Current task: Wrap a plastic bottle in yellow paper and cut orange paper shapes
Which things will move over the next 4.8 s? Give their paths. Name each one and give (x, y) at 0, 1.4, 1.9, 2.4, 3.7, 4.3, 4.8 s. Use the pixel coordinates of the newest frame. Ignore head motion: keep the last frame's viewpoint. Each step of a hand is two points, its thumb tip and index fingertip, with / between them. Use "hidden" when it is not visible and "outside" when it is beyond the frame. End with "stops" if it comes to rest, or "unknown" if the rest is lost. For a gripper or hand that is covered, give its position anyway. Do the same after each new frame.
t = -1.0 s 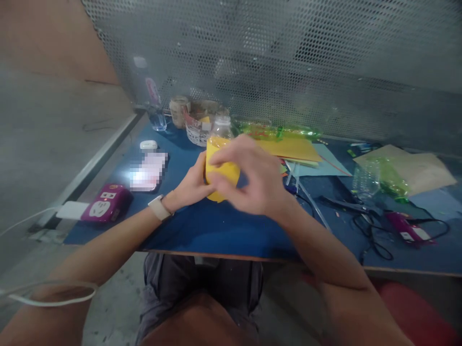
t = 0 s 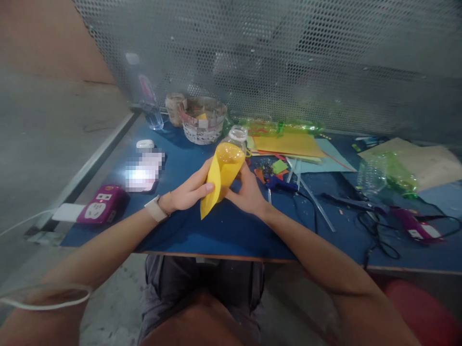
clear plastic bottle with yellow paper wrap: (224, 169) (224, 174) (223, 175) (216, 176) (228, 178) stops
left hand: (211, 188)/(226, 158) (215, 177)/(222, 162) (213, 176)/(225, 161) (206, 169)/(220, 157) (225, 182)/(225, 164) (226, 197)/(225, 163) (228, 198)/(230, 165)
right hand: (211, 191)/(220, 161) (216, 185)/(223, 155) (210, 188)/(232, 169) (209, 195)/(209, 174) (226, 182)/(242, 163) (226, 186)/(241, 158) (227, 186)/(241, 159)

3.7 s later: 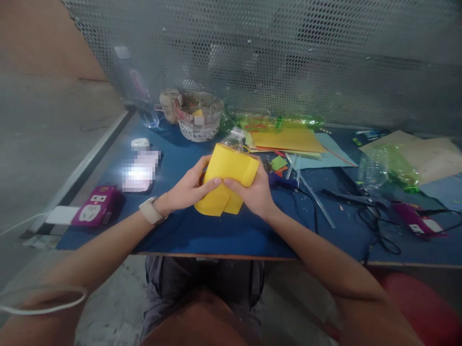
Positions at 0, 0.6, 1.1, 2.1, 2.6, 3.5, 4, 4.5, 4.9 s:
clear plastic bottle with yellow paper wrap: (225, 176) (224, 177) (225, 177) (219, 172) (218, 171) (220, 172) (221, 172) (211, 165) (208, 164)
left hand: (222, 181)/(223, 162) (224, 195)/(222, 161) (226, 197)/(227, 163) (222, 190)/(221, 158) (220, 189)/(218, 158) (222, 191)/(221, 159) (221, 187)/(222, 154) (217, 176)/(213, 153) (209, 165)/(208, 155)
right hand: (223, 180)/(240, 160) (223, 184)/(239, 155) (224, 185)/(239, 156) (227, 191)/(237, 162) (223, 193)/(230, 169) (220, 202)/(221, 166) (227, 192)/(223, 165) (265, 187)/(260, 134) (268, 167)/(243, 155)

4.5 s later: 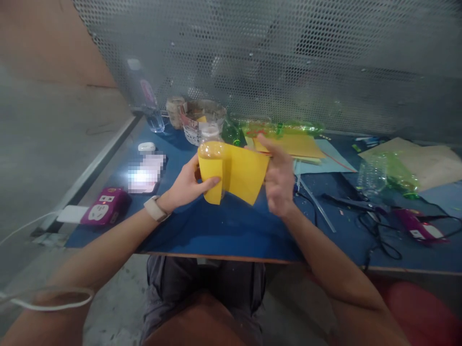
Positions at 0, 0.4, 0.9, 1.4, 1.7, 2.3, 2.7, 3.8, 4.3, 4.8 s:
clear plastic bottle with yellow paper wrap: (214, 169) (211, 167) (212, 168) (204, 165) stops
dark blue hot glue gun: (283, 186) (283, 186) (283, 186) (283, 186) (273, 181) (284, 150) (287, 155) (222, 190) (216, 192) (220, 190)
left hand: (220, 179)/(216, 158) (212, 169)/(211, 159) (213, 168)/(211, 160) (207, 162)/(205, 154) (205, 162)/(203, 147) (205, 160)/(200, 143) (207, 161)/(205, 154) (206, 156)/(205, 150) (205, 155)/(205, 146) (208, 157)/(207, 151)
right hand: (266, 190)/(261, 141) (269, 171)/(245, 159) (232, 187)/(235, 192) (282, 189)/(285, 180) (282, 191)/(277, 179) (274, 159)/(279, 152) (288, 153)/(274, 148) (233, 197)/(245, 205) (231, 200)/(252, 203) (230, 199)/(245, 203)

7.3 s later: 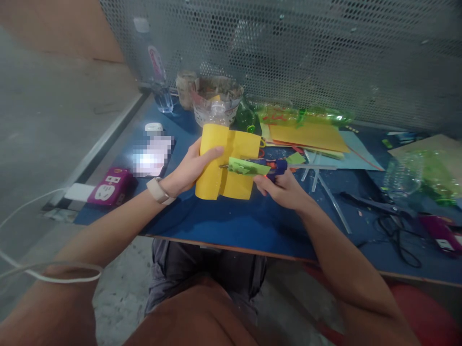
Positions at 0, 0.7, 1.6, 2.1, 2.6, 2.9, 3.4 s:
clear plastic bottle with yellow paper wrap: (216, 157) (217, 157) (221, 163) (222, 165) (222, 168) (222, 168) (223, 172)
dark blue hot glue gun: hidden (264, 167) (276, 156) (280, 154) (282, 156) (281, 156) (277, 163)
left hand: (225, 145)/(224, 140) (227, 146)/(225, 140) (230, 150)/(230, 147) (230, 154)/(231, 150) (232, 155)/(234, 153) (232, 156)/(235, 154) (235, 162)/(238, 158)

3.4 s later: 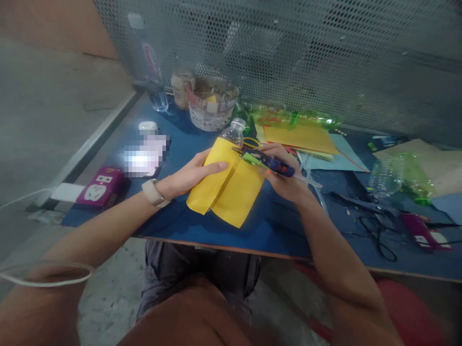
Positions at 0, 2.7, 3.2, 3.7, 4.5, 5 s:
clear plastic bottle with yellow paper wrap: (219, 172) (213, 148) (214, 153) (220, 159) (223, 162) (224, 157)
dark blue hot glue gun: (271, 163) hidden hidden (297, 175) stops
left hand: (230, 162)/(233, 158) (221, 151)/(213, 132) (221, 150)/(218, 137) (231, 156)/(222, 146) (224, 150)/(224, 150) (229, 155)/(225, 150)

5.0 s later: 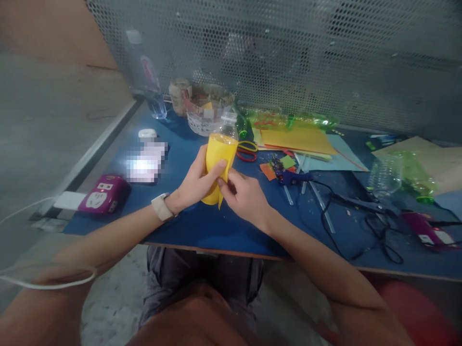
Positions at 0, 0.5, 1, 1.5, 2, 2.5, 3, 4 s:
clear plastic bottle with yellow paper wrap: (220, 162) (223, 163) (231, 166) (227, 166) (228, 163) (228, 153) (219, 145) (226, 147)
left hand: (224, 160)/(221, 155) (217, 166)/(224, 153) (218, 178)/(230, 149) (231, 180)/(231, 151) (230, 189)/(229, 158) (230, 191)/(229, 166) (232, 182)/(229, 165) (213, 156)/(225, 156)
right hand: (219, 180)/(225, 188) (221, 187)/(231, 161) (218, 187)/(228, 160) (213, 185)/(226, 161) (213, 190)/(222, 168) (213, 192)/(225, 168) (217, 190)/(227, 160) (229, 184)/(228, 160)

